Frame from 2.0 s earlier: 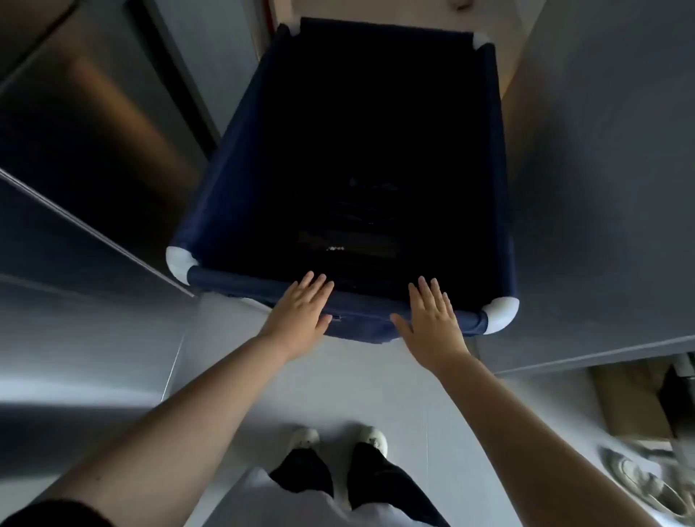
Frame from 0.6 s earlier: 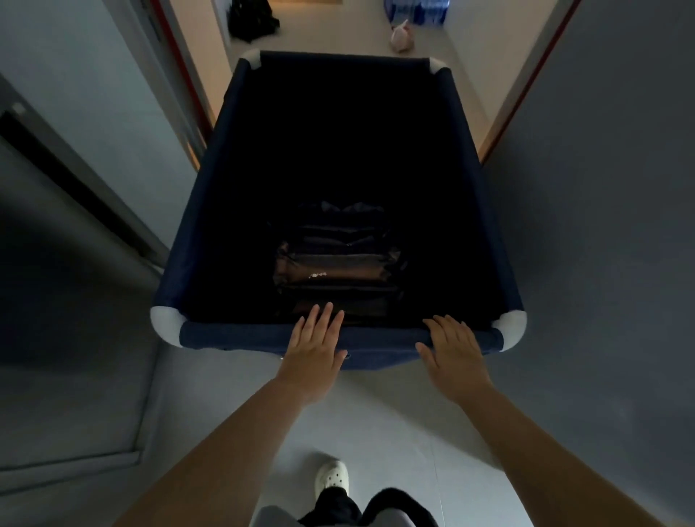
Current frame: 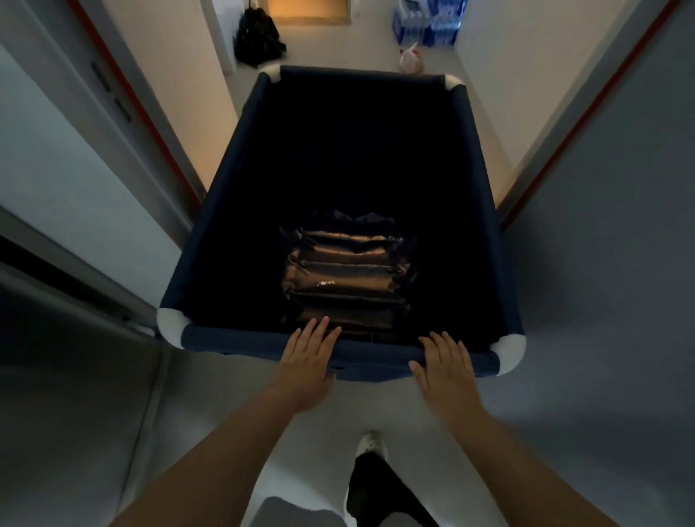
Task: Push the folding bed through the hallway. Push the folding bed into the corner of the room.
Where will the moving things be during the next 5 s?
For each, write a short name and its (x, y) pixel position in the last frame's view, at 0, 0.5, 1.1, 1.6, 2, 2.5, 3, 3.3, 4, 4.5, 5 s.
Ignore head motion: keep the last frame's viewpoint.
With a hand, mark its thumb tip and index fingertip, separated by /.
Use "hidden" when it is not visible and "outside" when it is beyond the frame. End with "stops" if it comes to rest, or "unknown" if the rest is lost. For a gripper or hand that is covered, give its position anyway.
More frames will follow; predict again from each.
navy blue folding bed: (350, 217) (355, 147) (370, 88) (386, 55) (397, 41) (396, 26) (379, 23) (366, 18) (348, 21) (352, 31) (338, 41)
left hand: (335, 363)/(336, 321) (343, 262)/(344, 228) (344, 183)/(350, 155) (340, 133)/(342, 114) (361, 100)/(359, 89) (383, 84)/(377, 71) (372, 94)/(379, 71) (344, 106)/(358, 82) (374, 112)/(384, 86) (411, 118)/(417, 89) (361, 116)/(375, 98)
right hand: (411, 354)/(422, 344) (407, 257)/(418, 244) (403, 182)/(418, 178) (409, 139)/(422, 134) (419, 111)/(432, 106) (439, 79)/(447, 81) (427, 75)/(446, 69) (381, 81)/(400, 75) (396, 88)/(413, 75) (419, 89)/(430, 73) (448, 95)/(451, 79)

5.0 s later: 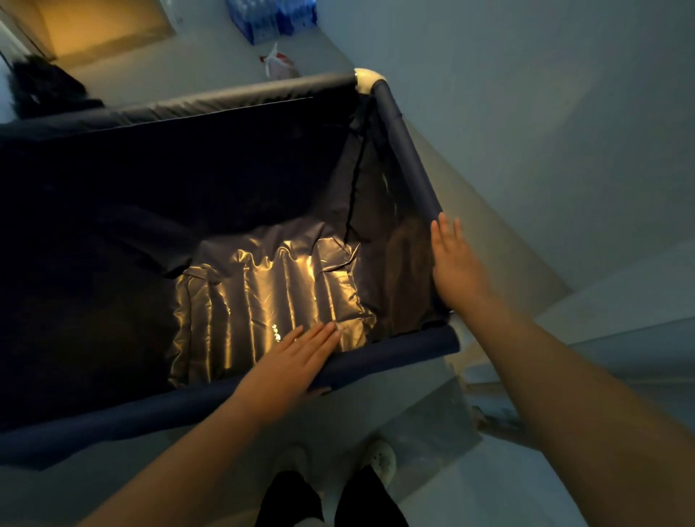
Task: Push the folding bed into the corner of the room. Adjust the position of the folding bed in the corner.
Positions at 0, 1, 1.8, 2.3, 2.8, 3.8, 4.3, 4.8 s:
navy blue folding bed: (201, 250) (216, 266) (331, 189) (423, 140) (450, 111) (426, 74) (384, 51) (344, 51)
left hand: (327, 392)/(333, 335) (325, 392)/(329, 342) (371, 303)/(388, 263) (389, 226)/(402, 205) (388, 153)/(396, 146) (371, 92)/(363, 100) (336, 94)/(329, 101) (310, 107)/(312, 111)
right hand: (447, 258)/(438, 223) (453, 307)/(458, 308) (510, 288)/(508, 303) (511, 269)/(497, 301) (426, 196)/(432, 204) (397, 132)/(404, 142) (372, 122)/(381, 133) (357, 141)/(362, 135)

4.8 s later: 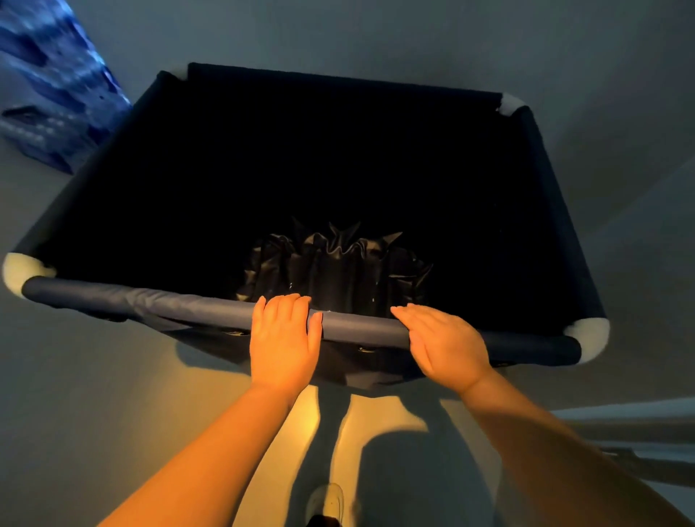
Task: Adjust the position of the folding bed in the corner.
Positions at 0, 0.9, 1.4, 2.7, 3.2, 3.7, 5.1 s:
navy blue folding bed: (320, 217) (380, 266) (458, 222) (409, 185) (376, 163) (391, 135) (422, 128)
left hand: (315, 311)/(308, 305) (449, 383)/(496, 342) (549, 336)/(577, 296) (376, 310)/(402, 281) (283, 274)/(316, 242) (315, 225)/(343, 207) (360, 206)/(389, 186)
right hand: (410, 328)/(396, 307) (551, 342)/(561, 312) (589, 296)/(632, 290) (539, 290)/(579, 292) (403, 263)/(442, 263) (366, 219)/(398, 225) (400, 193)/(439, 202)

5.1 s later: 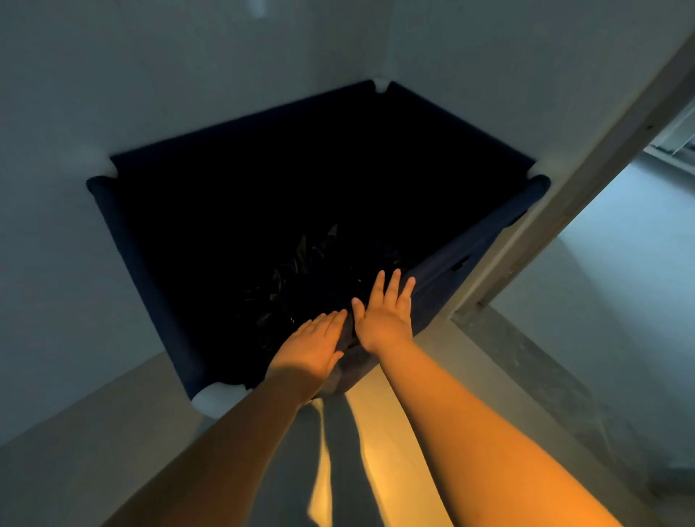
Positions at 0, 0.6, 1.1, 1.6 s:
navy blue folding bed: (309, 234) (350, 211) (362, 215) (367, 214)
left hand: (344, 343)/(345, 302) (324, 355)/(309, 321) (285, 375)/(268, 342) (292, 376)/(276, 343)
right hand: (356, 297)/(386, 272) (370, 312)/(368, 281) (370, 308)/(363, 285) (375, 308)/(366, 284)

